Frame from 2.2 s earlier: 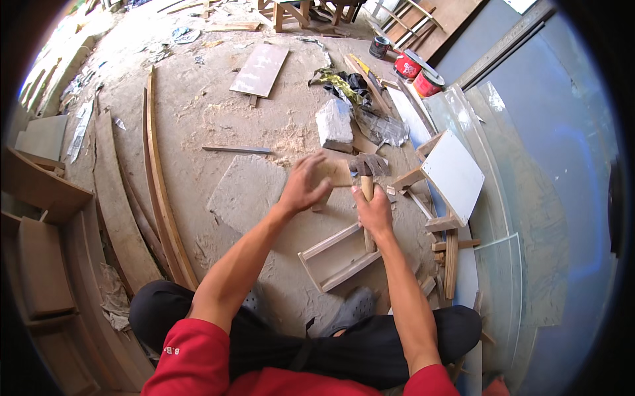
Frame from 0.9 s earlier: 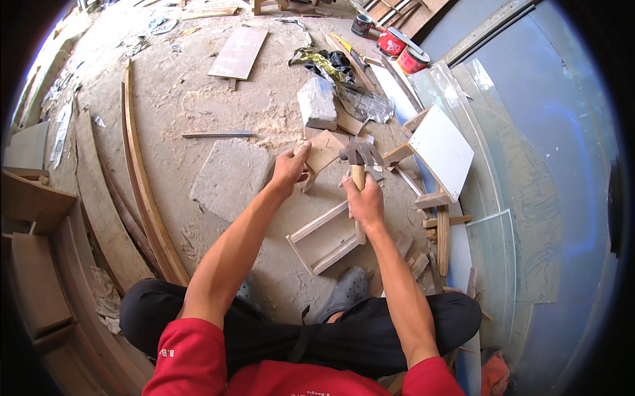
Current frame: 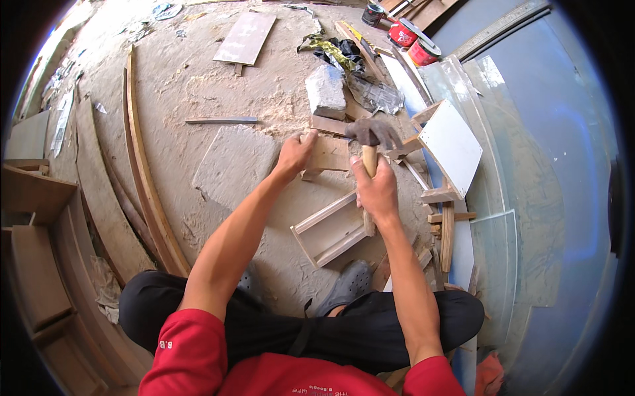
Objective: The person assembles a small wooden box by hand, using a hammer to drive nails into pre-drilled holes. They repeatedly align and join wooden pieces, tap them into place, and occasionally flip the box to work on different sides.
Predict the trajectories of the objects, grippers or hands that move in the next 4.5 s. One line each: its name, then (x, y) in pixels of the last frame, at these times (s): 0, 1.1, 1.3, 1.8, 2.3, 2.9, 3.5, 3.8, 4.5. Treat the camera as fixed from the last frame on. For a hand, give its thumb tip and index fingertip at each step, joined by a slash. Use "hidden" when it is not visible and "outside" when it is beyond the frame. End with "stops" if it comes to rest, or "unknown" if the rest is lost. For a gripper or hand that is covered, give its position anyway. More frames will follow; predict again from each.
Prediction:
claw hammer with wooden handle: (369, 161) (352, 169) (363, 159) (372, 157) (347, 165) (348, 163) (369, 154) (362, 156) (366, 160)
T-shaped plywood piece: (328, 154) (325, 152) (327, 151) (326, 150) (324, 152) (324, 149) (324, 149) (319, 144) (321, 126)
left hand: (316, 131)/(309, 140) (317, 129)/(308, 138) (313, 127)/(304, 139) (313, 127)/(301, 138) (316, 127)/(303, 141) (317, 125)/(305, 140) (314, 128)/(303, 144) (326, 137)/(304, 132) (302, 116)/(301, 127)
right hand: (353, 160)/(360, 168) (346, 170)/(351, 170) (348, 161)/(352, 161) (351, 161)/(358, 159) (341, 171)/(347, 167) (346, 167)/(350, 162) (350, 154)/(363, 162) (341, 150)/(349, 166) (349, 149)/(352, 167)

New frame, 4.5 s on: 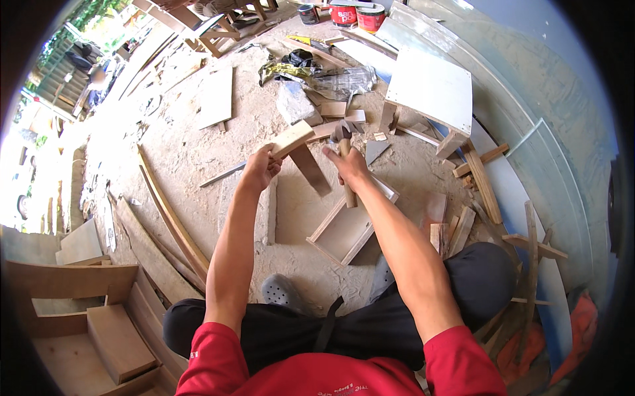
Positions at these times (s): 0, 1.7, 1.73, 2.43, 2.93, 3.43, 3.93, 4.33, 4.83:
claw hammer with wooden handle: (344, 150) (389, 153) (390, 153) (398, 164) stops
T-shaped plywood piece: (293, 142) (306, 152) (306, 153) (313, 160) (310, 160) (315, 157) (320, 158) (312, 164) (310, 165)
small metal nail: hidden hidden hidden hidden hidden hidden (316, 137) (314, 156) (310, 156)
left hand: (272, 142)/(276, 152) (288, 145)/(293, 157) (287, 145)/(292, 157) (313, 148)/(302, 157) (312, 145)/(299, 158) (306, 144)/(298, 157) (306, 151)/(311, 155) (299, 159)/(306, 161) (300, 158)/(301, 156)
right hand: (323, 149)/(340, 162) (385, 158)/(395, 154) (388, 158)/(397, 154) (355, 112)/(356, 111) (349, 99)/(351, 96) (328, 93)/(331, 92) (313, 132)/(316, 133) (311, 150)/(310, 145) (310, 153)/(312, 150)

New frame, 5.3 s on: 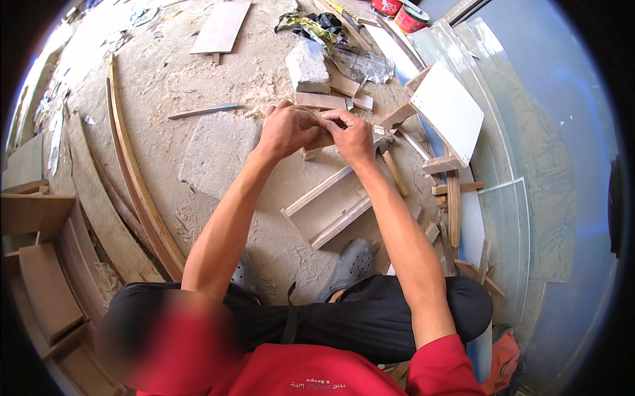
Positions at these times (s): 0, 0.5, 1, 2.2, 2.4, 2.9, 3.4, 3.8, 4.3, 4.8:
claw hammer with wooden handle: (390, 163) (390, 163) (388, 161) (368, 116) (364, 105) (360, 138) (350, 139) (348, 136) (340, 140) (347, 133)
T-shaped plywood piece: (319, 139) (318, 138) (324, 133) stops
right hand: (322, 120)/(325, 116) (332, 113)/(332, 111) (383, 172)/(393, 165) (362, 121)/(364, 131) (359, 110)/(361, 123) (355, 144)/(358, 158) (344, 146)/(349, 159) (342, 143)/(347, 157) (335, 147)/(343, 161) (339, 141)/(344, 158)

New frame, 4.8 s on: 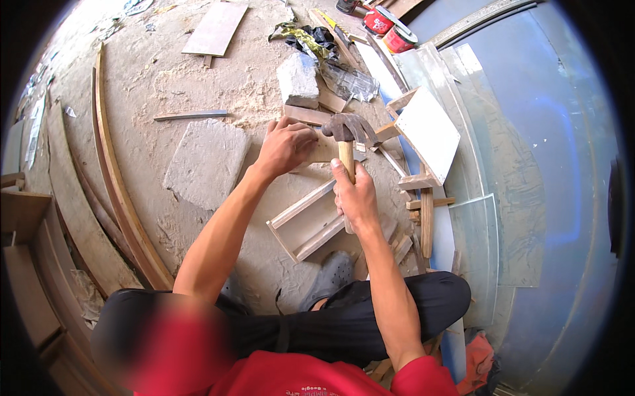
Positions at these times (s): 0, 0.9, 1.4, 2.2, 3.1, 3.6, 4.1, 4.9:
left hand: (314, 150)/(314, 140) (316, 161)/(314, 136) (320, 159)/(317, 123) (308, 131)/(299, 144) (304, 136)/(293, 153) (302, 133)/(294, 151) stops

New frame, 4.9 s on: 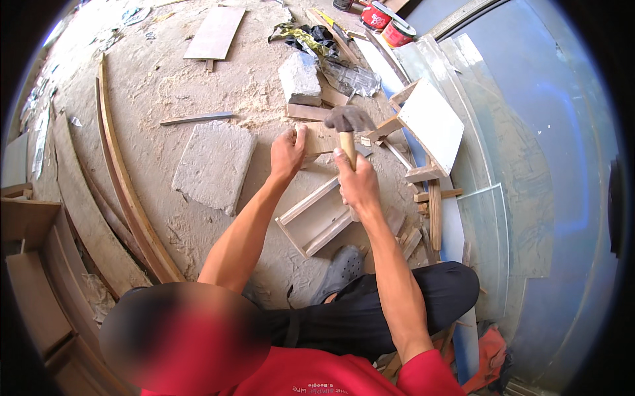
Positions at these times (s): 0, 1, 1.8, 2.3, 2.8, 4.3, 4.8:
claw hammer with wooden handle: (346, 147) (350, 146) (389, 145) (379, 149) (402, 176) (390, 232) (390, 232)
T-shaped plywood piece: (319, 140) (320, 140) (316, 124) (303, 125) (281, 113) (267, 124) (286, 151)
left hand: (306, 127)/(298, 143) (306, 127)/(300, 143) (299, 112)/(300, 129) (294, 115)/(296, 124) (264, 109)/(275, 113) (251, 125)/(255, 124) (269, 155)/(274, 144)
right hand: (336, 151)/(339, 168) (335, 149)/(337, 166) (348, 134)/(348, 154) (329, 134)/(333, 155) (382, 174)/(380, 184) (353, 176)/(351, 167) (331, 173)/(340, 178)

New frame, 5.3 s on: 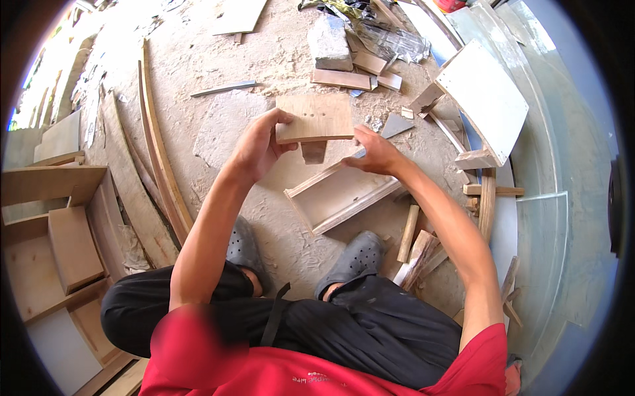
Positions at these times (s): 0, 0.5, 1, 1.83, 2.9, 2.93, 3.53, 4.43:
T-shaped plywood piece: (315, 118) (394, 179) (382, 191) (353, 191) (357, 191) (359, 191) (393, 194) (389, 189)
left hand: (287, 115)/(295, 116) (355, 131)/(353, 140) (332, 168)/(331, 167) (338, 176)/(341, 162) (349, 198)/(350, 180) (349, 198)/(350, 180) (346, 212)/(357, 175) (334, 185)/(343, 160)
right hand: (346, 159)/(345, 137) (357, 192)/(362, 167) (350, 192)/(356, 178) (350, 194)/(350, 189) (350, 191)/(353, 176) (351, 190)/(354, 176) (358, 196)/(362, 187) (353, 195)/(359, 184)

